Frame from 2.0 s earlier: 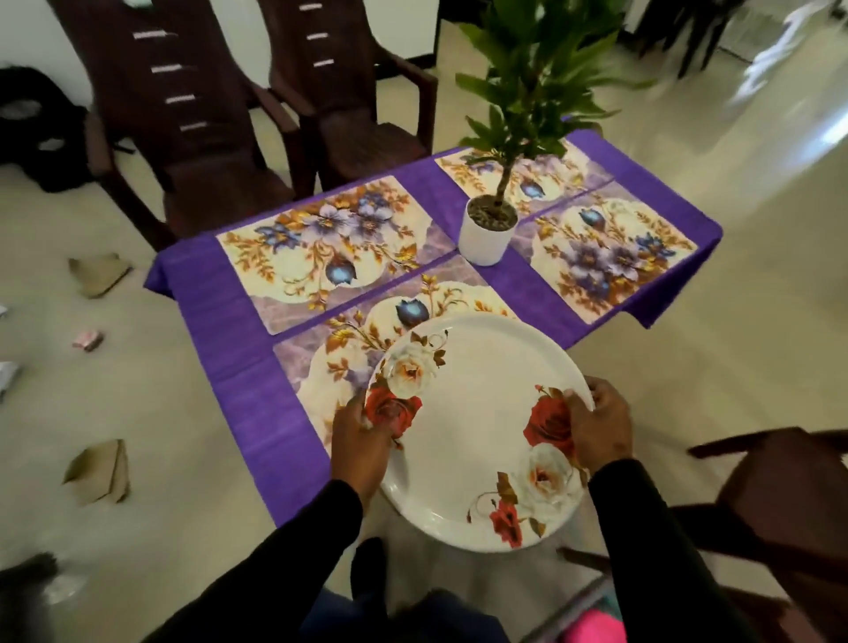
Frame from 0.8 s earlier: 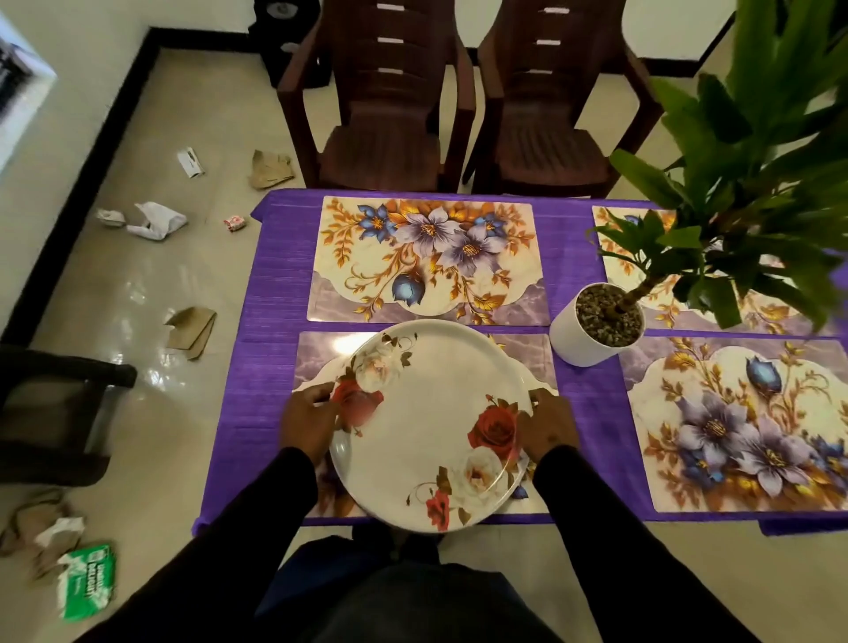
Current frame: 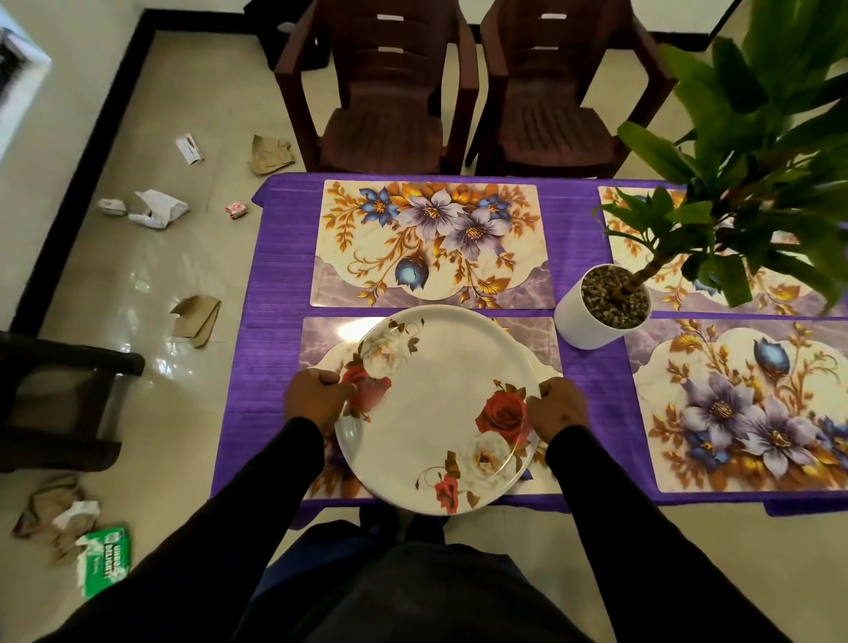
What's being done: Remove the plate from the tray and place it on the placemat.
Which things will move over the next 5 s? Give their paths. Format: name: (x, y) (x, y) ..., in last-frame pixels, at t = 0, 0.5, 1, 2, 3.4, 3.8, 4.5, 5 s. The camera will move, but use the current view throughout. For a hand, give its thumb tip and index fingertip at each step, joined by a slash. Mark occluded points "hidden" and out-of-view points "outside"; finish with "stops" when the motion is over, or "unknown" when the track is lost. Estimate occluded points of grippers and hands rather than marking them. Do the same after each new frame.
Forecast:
white plate with rose pattern: (439, 410) (438, 411) (446, 402) (671, 482) (771, 405) (772, 405) (823, 379) outside
left hand: (353, 388)/(343, 382) (359, 378)/(345, 383) (355, 357)/(349, 373) (592, 404)/(575, 374) (688, 372)/(675, 373) (701, 357)/(678, 378) (731, 352)/(719, 340) (818, 355)/(797, 313)
right hand: (532, 396)/(540, 395) (524, 380)/(533, 396) (537, 362)/(529, 368) (792, 473)/(777, 470) outside outside outside outside

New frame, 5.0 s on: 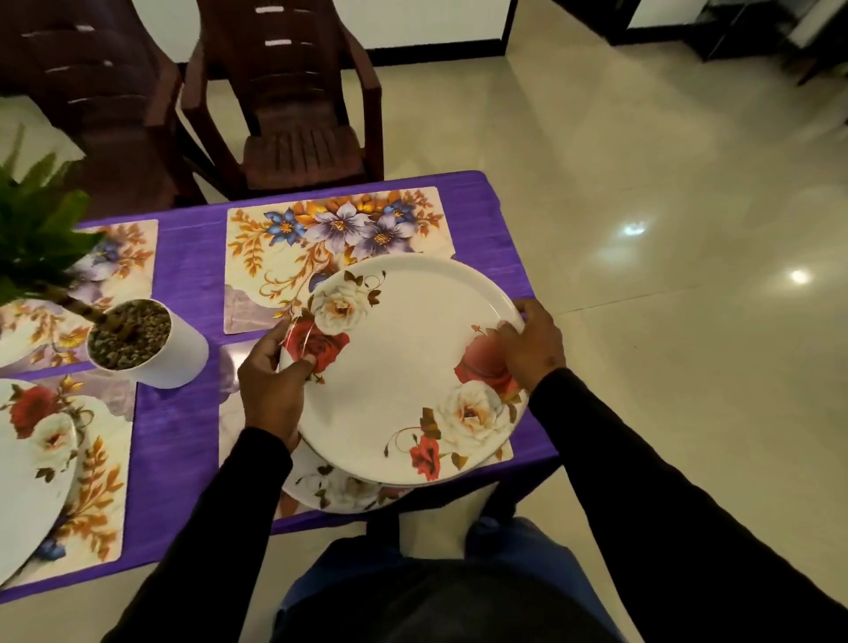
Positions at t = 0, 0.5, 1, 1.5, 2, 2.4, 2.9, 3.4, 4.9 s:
white plate with rose pattern: (408, 369) (577, 331) (630, 275) (604, 164) (517, 73) (432, 48) (367, 97) (337, 173) (337, 245)
left hand: (314, 358)/(292, 318) (508, 316)/(485, 282) (570, 261)/(566, 235) (549, 158)/(530, 150) (475, 68)/(458, 60) (420, 53)/(402, 53) (389, 122)/(378, 117) (393, 166)/(388, 177) (407, 235)/(421, 245)
right hand: (506, 320)/(509, 305) (671, 298)/(672, 273) (704, 241)/(704, 215) (658, 117)/(656, 94) (551, 32)/(547, 12) (434, 7)/outside (321, 56)/(306, 51) (261, 164)/(249, 176) (254, 252)/(252, 270)

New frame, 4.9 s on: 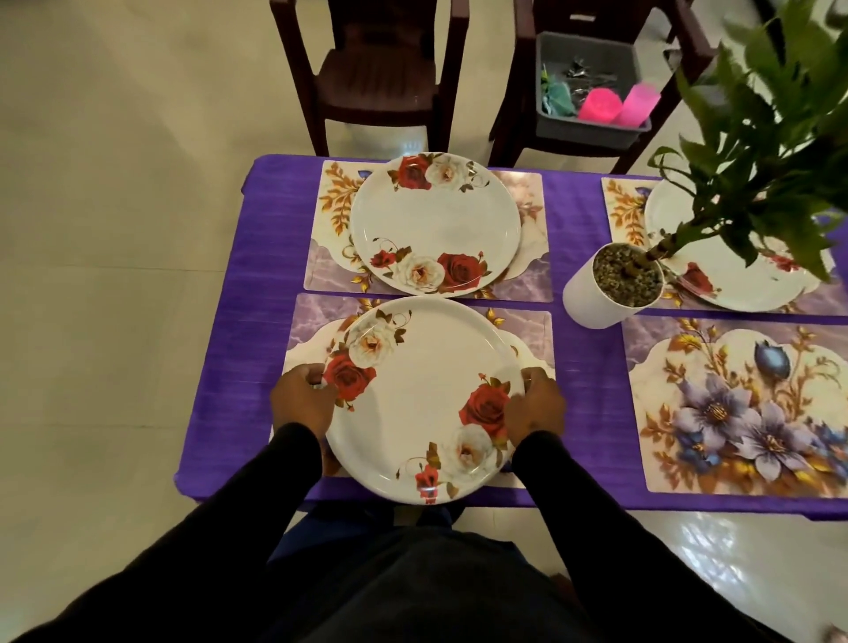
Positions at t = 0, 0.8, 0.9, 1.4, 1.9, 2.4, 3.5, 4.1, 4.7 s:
left hand: (335, 377)/(322, 369) (318, 380)/(321, 377) (309, 380)/(311, 377) (288, 395)/(274, 396) (286, 401)/(280, 412) (288, 404)/(280, 412) (288, 407)/(275, 414) (331, 396)/(321, 392) (331, 401)/(320, 398)
right hand: (522, 392)/(524, 375) (521, 379)/(521, 380) (528, 373)/(528, 380) (540, 403)/(561, 387) (543, 391)/(552, 370) (546, 395)/(557, 376) (548, 399)/(558, 377) (518, 394)/(527, 384) (525, 399)/(530, 395)

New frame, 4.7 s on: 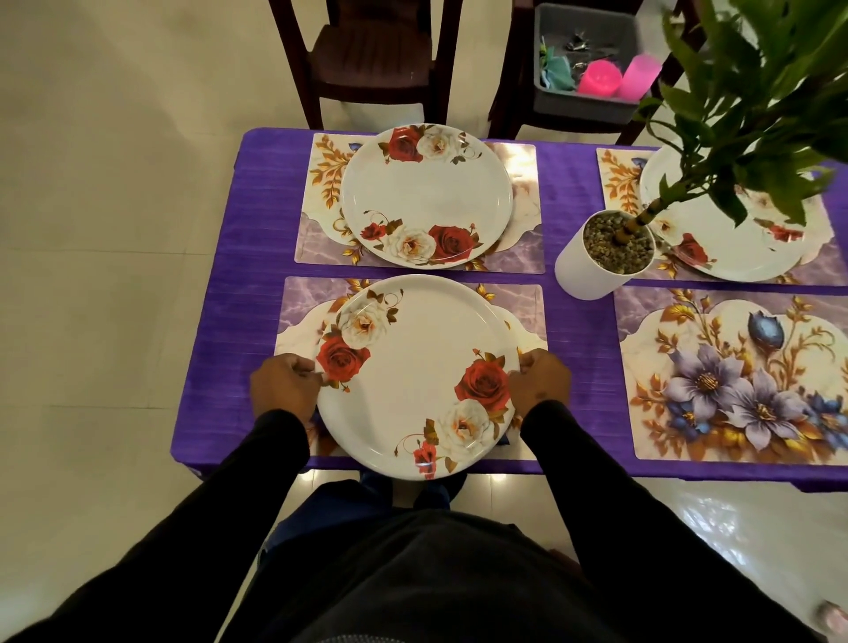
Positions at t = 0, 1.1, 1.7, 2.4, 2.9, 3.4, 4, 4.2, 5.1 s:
white plate with rose pattern: (417, 377) (433, 386) (433, 380) (430, 380) (432, 376) (431, 378) (447, 378) (492, 389) (721, 389)
left hand: (322, 371)/(311, 368) (329, 385)/(313, 379) (336, 375)/(313, 371) (329, 380)/(312, 377) (330, 373)/(305, 364) (320, 371)/(326, 370) (355, 341)/(345, 359) (404, 351)/(391, 368) (630, 383)/(631, 372)
right hand: (514, 368)/(520, 364) (520, 383)/(514, 378) (521, 380)/(515, 375) (514, 377)/(512, 375) (514, 376)/(513, 370) (515, 382)/(514, 376) (546, 395)/(542, 385) (591, 409)/(586, 398) (828, 409)/(824, 407)

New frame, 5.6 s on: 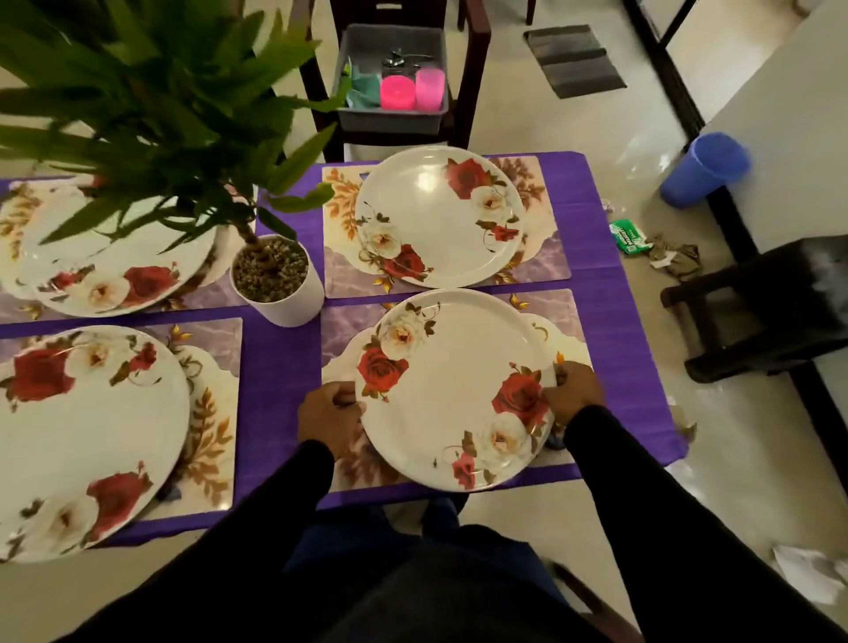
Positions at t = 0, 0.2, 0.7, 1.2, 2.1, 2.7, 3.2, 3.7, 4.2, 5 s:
left hand: (358, 408)/(357, 391) (361, 406)/(353, 392) (326, 414)/(311, 408) (327, 421)/(315, 421) (343, 408)/(341, 413) (358, 408)/(351, 408) (360, 406)/(352, 406) (360, 405)/(353, 409) stops
right hand: (541, 386)/(546, 381) (545, 388)/(553, 375) (573, 365)/(585, 365) (575, 380)/(593, 370) (560, 362)/(565, 367) (554, 377)/(554, 371) (556, 377)/(555, 369) (554, 378)/(554, 366) (549, 379)/(549, 371) (535, 364)/(556, 354)

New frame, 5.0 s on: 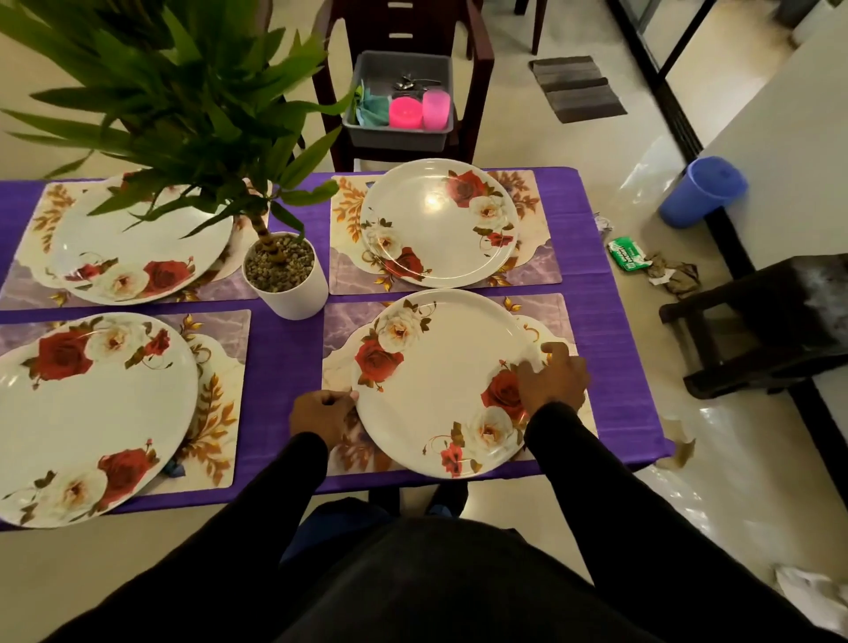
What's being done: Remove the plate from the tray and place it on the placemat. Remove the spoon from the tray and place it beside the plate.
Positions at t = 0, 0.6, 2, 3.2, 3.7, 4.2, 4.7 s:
left hand: (352, 392)/(351, 401) (456, 358)/(445, 340) (778, 214)/(746, 209) outside/(585, 3) outside outside (442, 39)/(443, 28)
right hand: (524, 358)/(545, 350) (509, 336)/(513, 330) (771, 199)/(763, 197) outside outside outside (429, 36)/(429, 43)

